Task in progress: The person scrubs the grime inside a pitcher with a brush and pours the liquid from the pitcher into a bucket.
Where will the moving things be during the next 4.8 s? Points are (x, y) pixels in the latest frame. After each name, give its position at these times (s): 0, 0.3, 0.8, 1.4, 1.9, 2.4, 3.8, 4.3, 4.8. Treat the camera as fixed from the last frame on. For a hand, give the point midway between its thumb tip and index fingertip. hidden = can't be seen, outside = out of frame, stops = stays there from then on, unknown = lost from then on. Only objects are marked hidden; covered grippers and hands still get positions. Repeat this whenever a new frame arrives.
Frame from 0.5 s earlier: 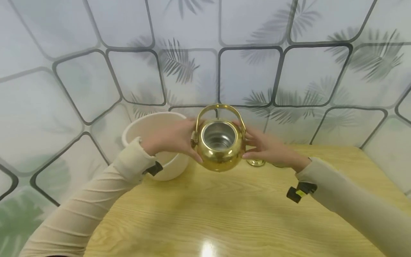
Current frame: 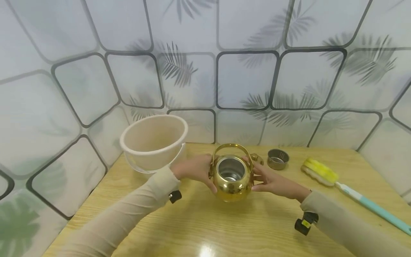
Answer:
round steel strainer basket: (278, 159) (278, 159) (278, 159) (278, 159) (276, 158) (275, 158) (279, 139) (270, 136) (253, 149)
left hand: (222, 178) (221, 180) (222, 179) (216, 174) (211, 175) (214, 177) (218, 179) stops
right hand: (247, 171) (245, 174) (246, 174) (261, 169) (277, 163) (275, 164) (283, 146) (277, 143) (262, 154)

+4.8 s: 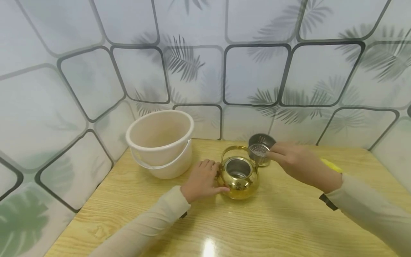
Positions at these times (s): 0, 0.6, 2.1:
round steel strainer basket: (261, 148) (243, 162) (284, 152)
right hand: (271, 153) (251, 167) (289, 158)

